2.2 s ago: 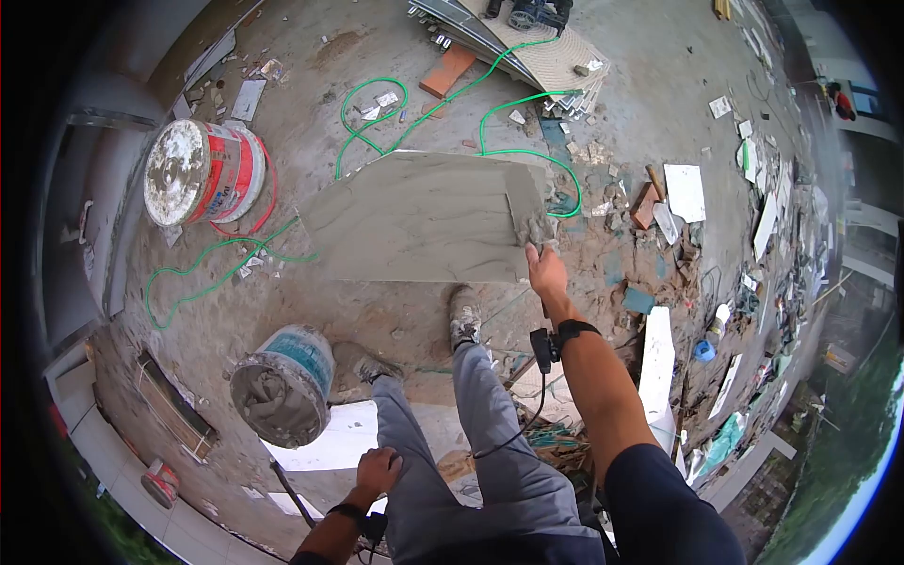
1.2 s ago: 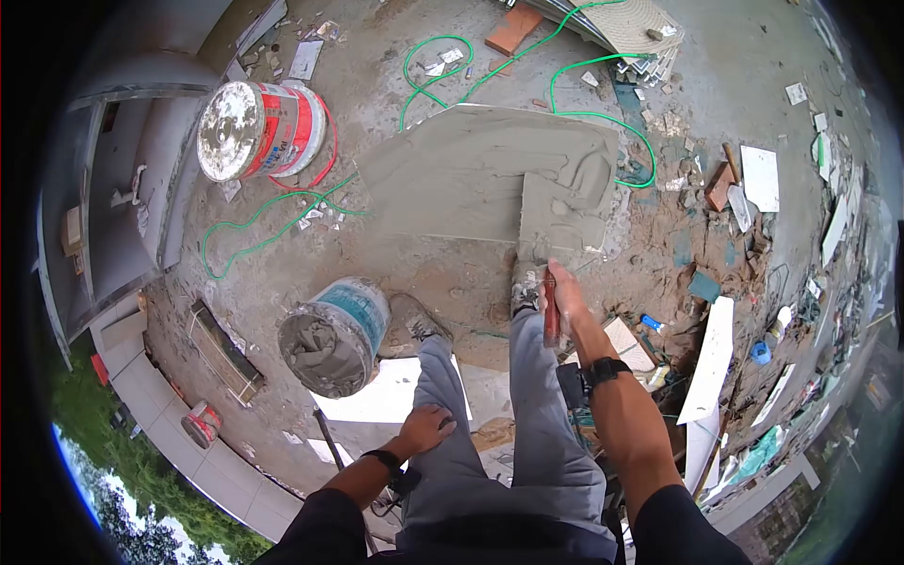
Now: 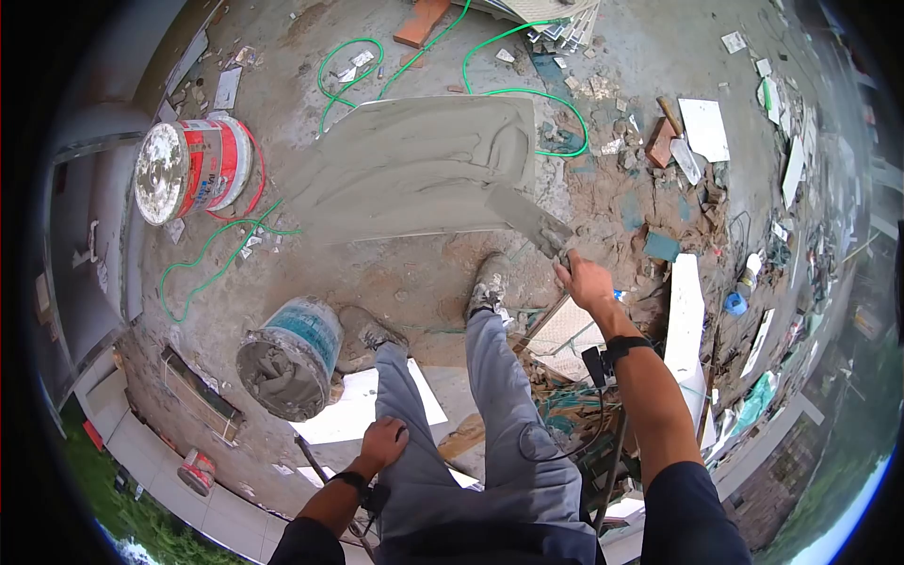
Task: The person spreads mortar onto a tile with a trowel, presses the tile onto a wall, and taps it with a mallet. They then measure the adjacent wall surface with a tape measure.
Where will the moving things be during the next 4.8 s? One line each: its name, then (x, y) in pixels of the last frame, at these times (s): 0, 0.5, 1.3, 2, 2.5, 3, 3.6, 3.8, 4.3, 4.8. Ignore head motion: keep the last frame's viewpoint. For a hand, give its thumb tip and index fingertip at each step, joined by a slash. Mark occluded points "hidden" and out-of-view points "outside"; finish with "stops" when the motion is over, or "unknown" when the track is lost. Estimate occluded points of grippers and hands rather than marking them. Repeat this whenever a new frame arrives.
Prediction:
flat mortar trowel: (534, 225) (547, 174) (538, 218) (542, 92) (542, 240) (505, 261) (384, 264) (354, 265) (281, 205) (281, 248)
left hand: (406, 433)/(403, 427) (437, 422)/(431, 418) (432, 410)/(427, 404) (426, 406)/(420, 400) (408, 406)/(405, 396) (404, 408)/(401, 397) (382, 422)/(379, 412) (366, 424)/(364, 414) (344, 432)/(343, 424) (351, 437)/(350, 426)
right hand: (558, 263)/(573, 258) (585, 200)/(599, 212) (584, 242)/(589, 235) (586, 123)/(592, 119) (576, 276)/(579, 273) (550, 285)/(555, 278) (423, 293)/(429, 280) (390, 292)/(397, 280) (309, 214)/(323, 203) (313, 272)/(324, 258)

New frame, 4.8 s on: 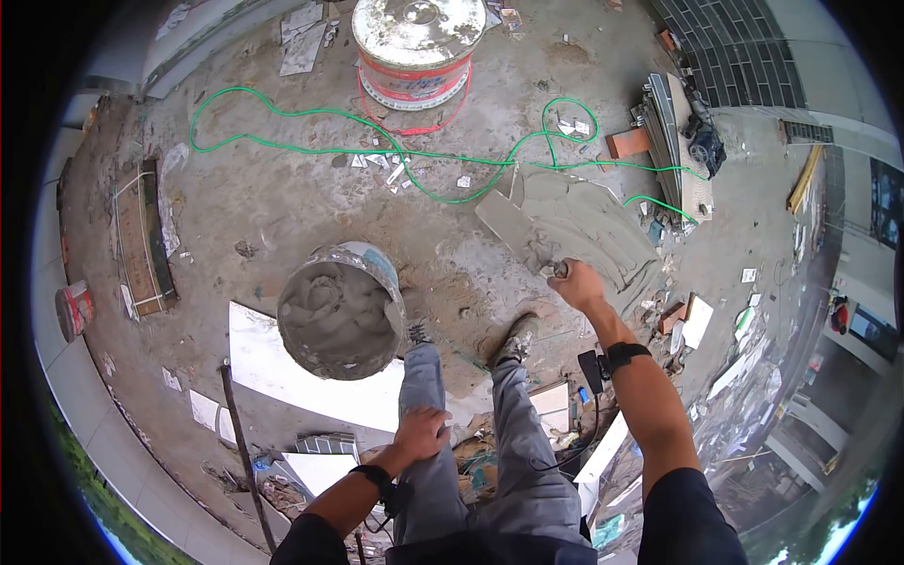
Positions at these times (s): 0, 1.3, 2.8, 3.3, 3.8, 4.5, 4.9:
large speckled tile with mortar-coated back: (586, 226) (586, 226) (574, 244) (572, 274) (612, 258) (622, 241) (611, 241)
flat mortar trowel: (518, 233) (441, 204) hidden hidden hidden hidden hidden
left hand: (444, 428)/(445, 417) (442, 416)/(441, 404) (514, 196)/(492, 213) (509, 229)/(490, 246) (566, 193)/(562, 190) (556, 161)/(565, 166) (563, 182)/(578, 173)
right hand: (553, 283)/(560, 278) (461, 242)/(463, 240) (649, 295)/(634, 299) (648, 310)/(637, 314) (697, 292)/(671, 304) (714, 313)/(699, 309) (712, 315)/(699, 306)

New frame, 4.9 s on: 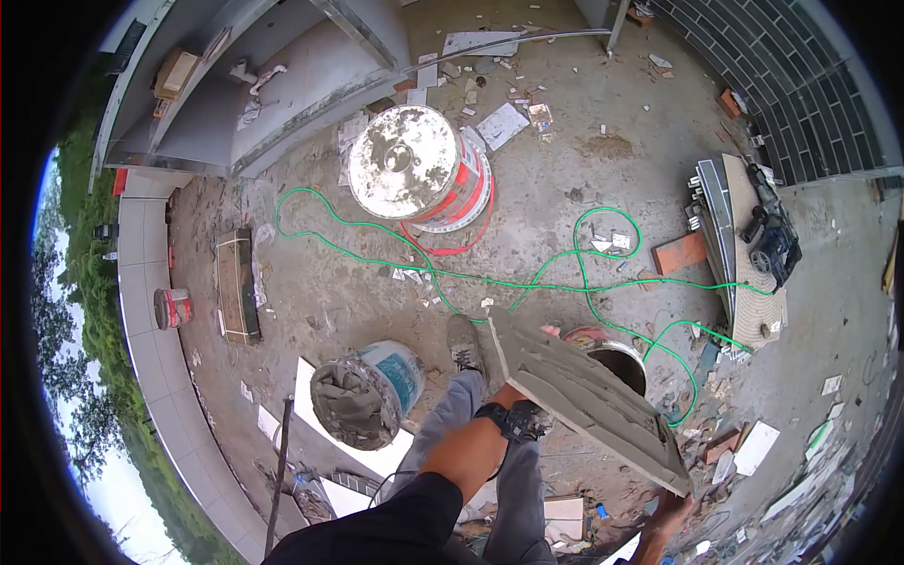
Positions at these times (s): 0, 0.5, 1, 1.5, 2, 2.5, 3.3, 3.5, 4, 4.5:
large speckled tile with mortar-coated back: (590, 395) (470, 340) (133, 40) hidden hidden hidden hidden hidden hidden hidden
left hand: (525, 339)/(548, 328) (186, 223)/(243, 170) unknown
right hand: (693, 495)/(687, 478) (795, 501)/(779, 463) unknown

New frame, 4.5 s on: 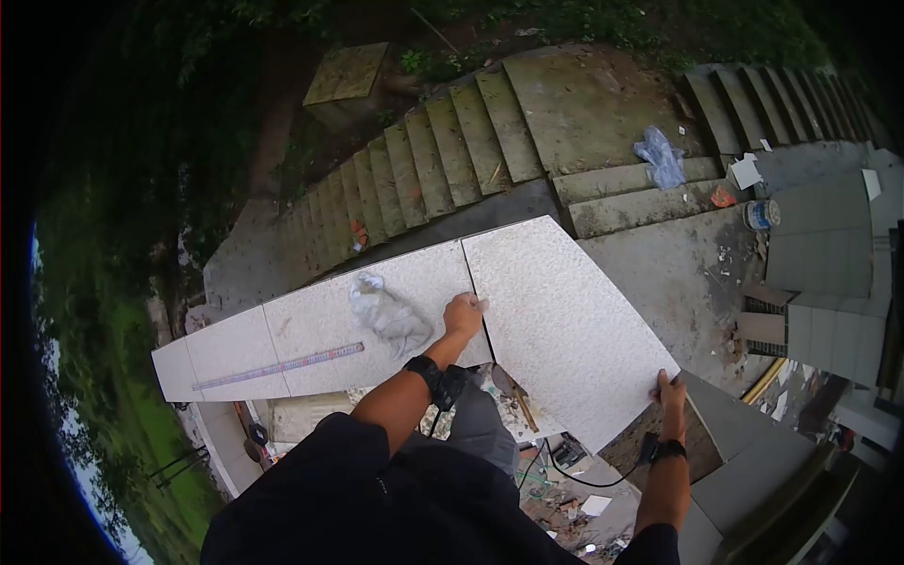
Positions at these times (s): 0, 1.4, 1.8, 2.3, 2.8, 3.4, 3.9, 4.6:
round flat mallet with wooden handle: (517, 391) (517, 391) (517, 391) (517, 391) (517, 391) (517, 391) (514, 390) (510, 438)
left hand: (488, 302)/(478, 308) (491, 298)/(470, 300) (488, 293)/(469, 292) (495, 329)/(529, 287) (495, 331)/(528, 290) (479, 389)/(496, 373) (506, 379)/(533, 351) (506, 378)/(538, 359)
right hand: (662, 368)/(661, 378) (657, 366)/(655, 378) (657, 375)/(671, 384) (588, 420)/(622, 393) (587, 420)/(621, 394) (503, 462)/(511, 461) (513, 407)/(527, 399) (517, 478)/(521, 475)

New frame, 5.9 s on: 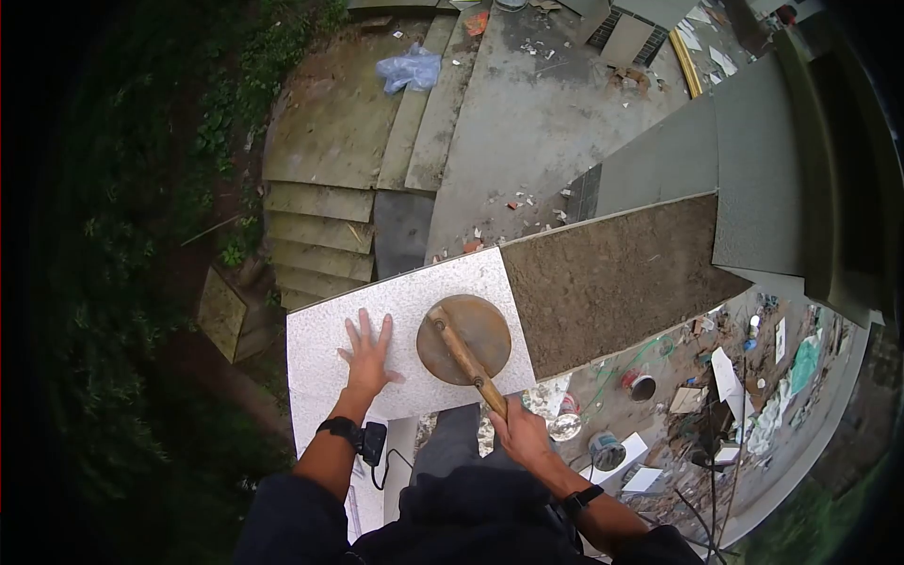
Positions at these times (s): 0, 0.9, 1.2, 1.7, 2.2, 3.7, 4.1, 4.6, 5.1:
round flat mallet with wooden handle: (468, 353) (462, 349) (458, 352) (457, 357) (375, 377) (362, 390) (370, 387) (366, 364) (374, 371)
right hand: (488, 412)/(505, 406) (481, 404)/(498, 401) (478, 407)/(496, 403) (480, 404)/(499, 401) (415, 423)/(431, 421) (393, 423)/(413, 420) (401, 419)/(420, 418) (398, 401)/(417, 404) (408, 408)/(426, 410)

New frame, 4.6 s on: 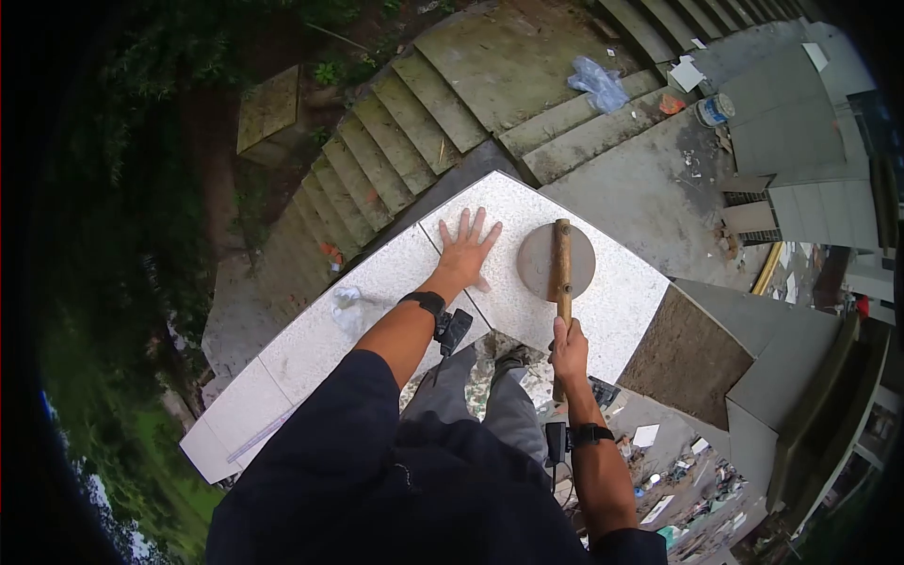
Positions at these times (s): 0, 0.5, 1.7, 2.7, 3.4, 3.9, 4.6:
round flat mallet with wooden handle: (561, 274) (561, 285) (617, 337) (620, 337) (615, 343) (616, 343) (621, 336)
right hand: (559, 322)/(559, 335) (558, 334)/(560, 346) (599, 382)/(596, 390) (598, 377)/(596, 386) (597, 384)/(595, 390) (596, 383)/(594, 390) (602, 377)/(597, 385)

